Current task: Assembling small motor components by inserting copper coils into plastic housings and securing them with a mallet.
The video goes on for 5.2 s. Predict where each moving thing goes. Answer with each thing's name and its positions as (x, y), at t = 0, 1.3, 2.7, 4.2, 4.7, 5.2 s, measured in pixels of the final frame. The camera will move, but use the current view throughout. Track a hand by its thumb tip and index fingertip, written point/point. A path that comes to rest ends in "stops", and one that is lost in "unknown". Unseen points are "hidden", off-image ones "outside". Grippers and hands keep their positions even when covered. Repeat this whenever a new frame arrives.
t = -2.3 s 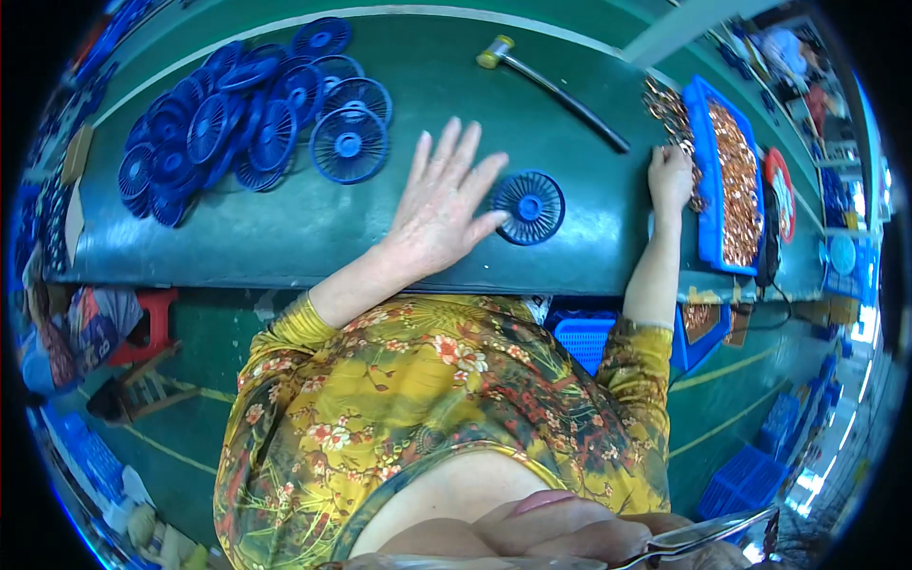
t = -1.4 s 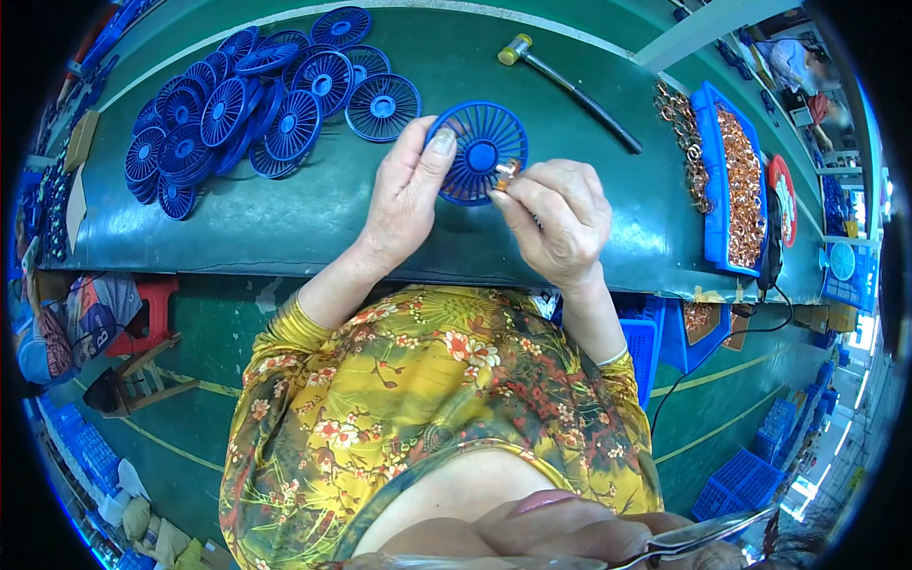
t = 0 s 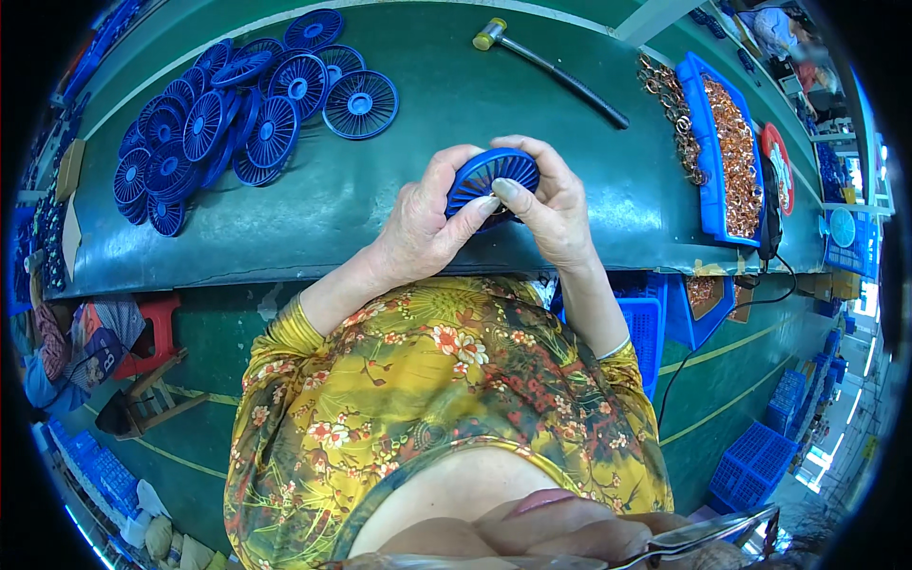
round blue plastic grille: (359, 104) (362, 110) (486, 152) (445, 161) (455, 199) (455, 199)
small copper ring: hidden (643, 136) (499, 161) (447, 170) hidden hidden
left hand: (492, 207)/(481, 152) (366, 116)/(358, 93) (472, 170)/(466, 147) (444, 185)/(446, 146) (346, 141)/(299, 93) (327, 100)/(284, 62)
right hand: (497, 185)/(498, 142) (641, 134)/(646, 135) (495, 176)/(504, 174) (616, 124)/(638, 105) (671, 140)/(679, 151) (656, 145)/(667, 155)

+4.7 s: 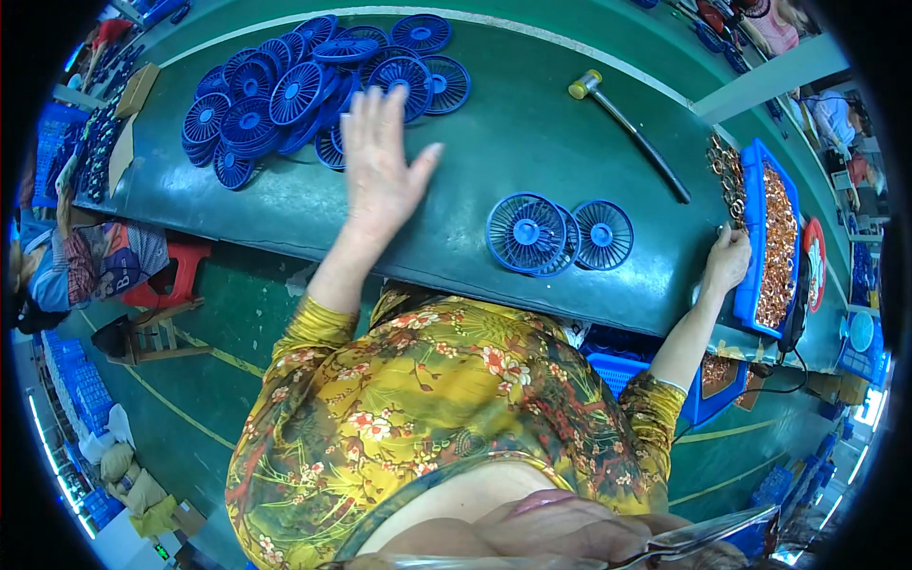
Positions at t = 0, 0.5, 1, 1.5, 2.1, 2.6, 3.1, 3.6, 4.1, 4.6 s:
round blue plastic grille: (526, 232) (526, 232) (526, 232) (526, 232) (526, 232) (526, 232) (540, 227) (566, 211) stops
round blue plastic grille: (399, 88) (406, 82) (447, 74) (565, 193) (560, 216) (454, 169) (490, 180) (516, 171) stops
round blue plastic grille: (439, 84) (439, 84) (439, 84) (439, 84) (439, 84) (439, 84) (439, 84) (439, 84) (438, 58) (566, 169)
small copper ring: hidden hidden (676, 221) (569, 194) (554, 201) (451, 175) hidden hidden hidden hidden
small copper ring: hidden hidden hidden hidden hidden hidden hidden hidden (710, 219) (638, 210)
left hand: (435, 149)/(405, 90) (422, 103)/(391, 55) (441, 94)/(430, 88) (541, 175)/(544, 158) (552, 202)/(560, 174) (442, 186)/(444, 154) (523, 264)/(540, 215) (525, 168)/(519, 122) (435, 72)/(427, 50) (543, 148)/(550, 149)
right hand: (725, 223)/(729, 235) (710, 225)/(718, 236) (665, 230)/(674, 230) (559, 209)/(574, 211) (548, 227)/(553, 195) (715, 215)/(732, 216) (721, 216)/(734, 222) (711, 209)/(713, 217) (705, 215)/(709, 219) (627, 221)/(642, 224)

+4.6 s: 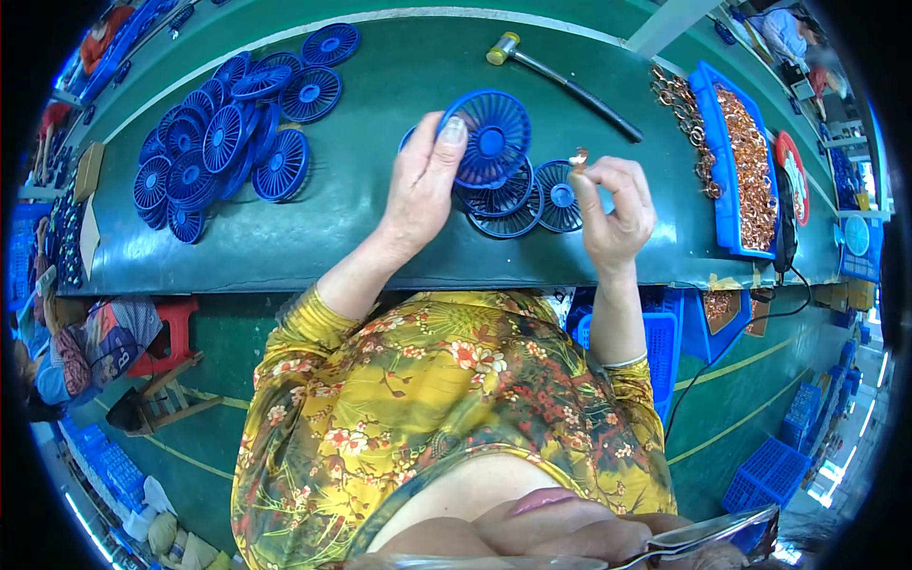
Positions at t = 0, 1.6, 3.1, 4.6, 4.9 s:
round blue plastic grille: (484, 138) (419, 121) (416, 140) stops
round blue plastic grille: (309, 94) (309, 94) (443, 115) (481, 165) (488, 178)
small copper ring: hidden hidden (618, 143) (536, 180) (499, 181)
left hand: (457, 124)/(471, 123) (414, 145)/(418, 110) (426, 119)/(415, 116) (452, 154)/(458, 151) (461, 166)/(465, 150)
right hand: (570, 175)/(585, 173) (682, 157)/(696, 163) (608, 158)/(618, 156) (526, 203)/(543, 196) (495, 201)/(508, 196)

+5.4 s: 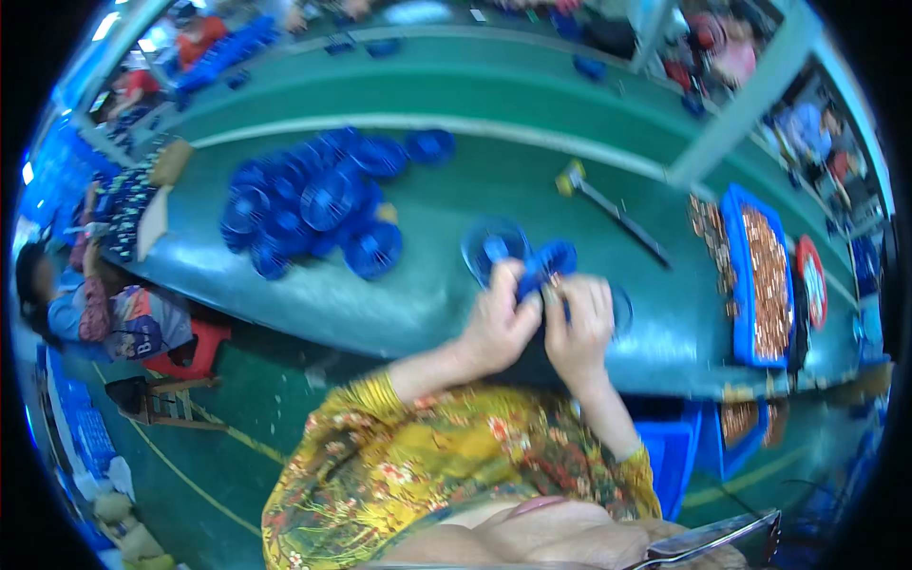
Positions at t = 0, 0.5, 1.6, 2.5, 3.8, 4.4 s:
yellow-faced mallet: (613, 211) (613, 211) (615, 218) (596, 213) (672, 313) (698, 320)
round blue plastic grille: (546, 268) (542, 310) (455, 219) (441, 230) stops
left hand: (533, 295)/(524, 269) (541, 307)/(544, 269) (458, 231)/(458, 203) (597, 336)/(615, 292) (620, 335)/(631, 296) (624, 339)/(635, 299)
right hand: (550, 291)/(557, 284) (549, 315)/(548, 292) (608, 228)/(626, 209) (612, 235)/(622, 226) (652, 364)/(651, 350) (682, 362)/(681, 344)

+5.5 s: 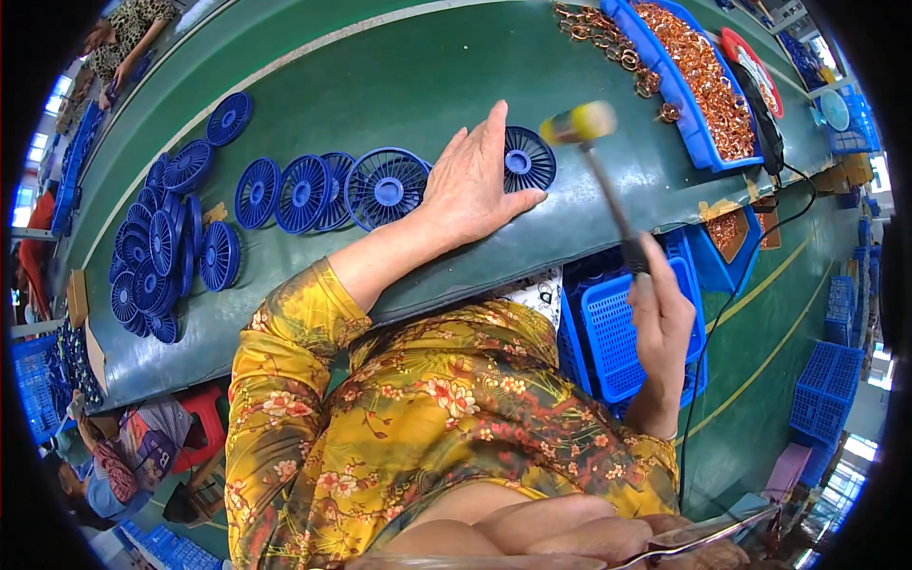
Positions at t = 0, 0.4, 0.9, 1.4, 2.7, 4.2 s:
yellow-faced mallet: (610, 197) (583, 186) (560, 207) (571, 218) (593, 185) (506, 217)
round blue plastic grille: (519, 161) (520, 163) (552, 100) stops
round blue plastic grille: (439, 207) (439, 207) (439, 207) (439, 207) (451, 198) (477, 120)
round blue plastic grille: (388, 190) (388, 190) (424, 181) (519, 182) (533, 168) (533, 168)
round blue plastic grille: (302, 194) (302, 194) (302, 194) (302, 194) (302, 194) (434, 209)
left hand: (538, 195)/(501, 103) (527, 208)/(504, 95) (438, 227)/(431, 122) (530, 225)/(517, 111) (456, 243)/(433, 119) (439, 251)/(403, 145)
right hand: (636, 281)/(640, 243) (624, 263)/(624, 226) (606, 270)/(604, 240) (618, 289)/(619, 253) (602, 274)/(600, 236) (564, 270)/(550, 233)

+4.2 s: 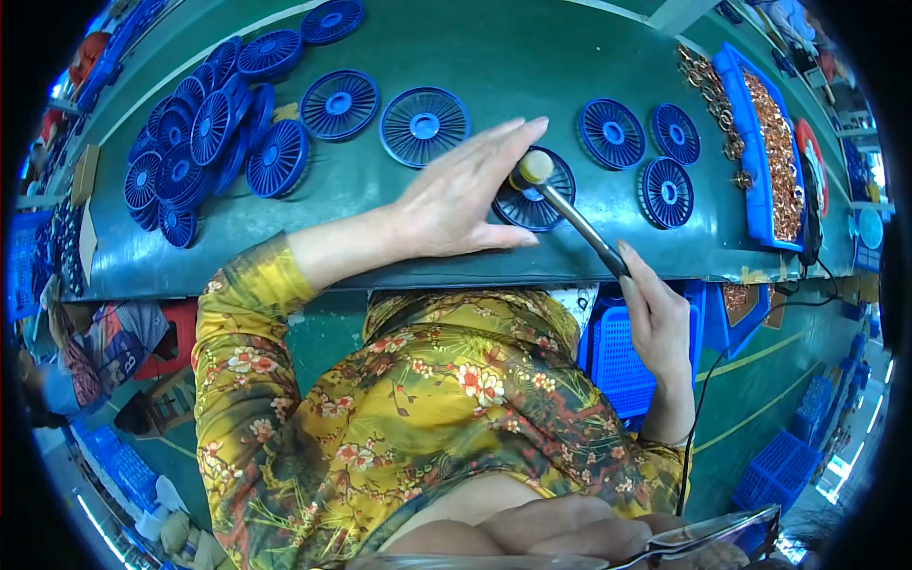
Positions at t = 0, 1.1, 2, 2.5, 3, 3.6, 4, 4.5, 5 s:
yellow-faced mallet: (573, 217) (512, 196) (500, 165) (605, 181) (558, 28) (589, 51) (599, 65) stops
round blue plastic grille: (675, 134) (675, 134) (675, 134) (675, 134) (621, 16) outside stops
round blue plastic grille: (611, 134) (611, 134) (611, 134) (611, 134) (556, 11) outside stops
round blue plastic grille: (665, 192) (665, 192) (665, 192) (665, 192) (605, 41) outside outside outside outside
round blue plastic grille: (425, 127) (478, 173) (516, 110) (516, 110) (455, 39) outside stops
round blue plastic grille: (534, 188) (588, 165) (588, 165) (588, 165) (529, 64) outside stops
round blue plastic grille: (339, 104) (339, 104) (433, 157) (438, 176) (542, 122) outside stops
round blue plastic grille: (332, 20) (332, 20) (332, 20) (332, 20) (332, 20) (332, 20) (332, 20) (332, 20) (430, 56)
small copper ring: hidden hidden hidden hidden hidden hidden (695, 82) (608, 45) (640, 91)
left hand: (520, 230)/(533, 116) (468, 213)/(460, 97) (443, 195)/(413, 84) (447, 226)/(448, 130) (556, 151)/(560, 83) outside outside outside (433, 64)/(407, 35)
right hand: (624, 285)/(623, 247) (591, 260)/(585, 221) (589, 231)/(583, 196) (624, 241)/(647, 230) (582, 64)/(608, 57) (623, 66)/(639, 75) (693, 82)/(702, 88) (611, 56)/(613, 49) (623, 108)/(635, 98)

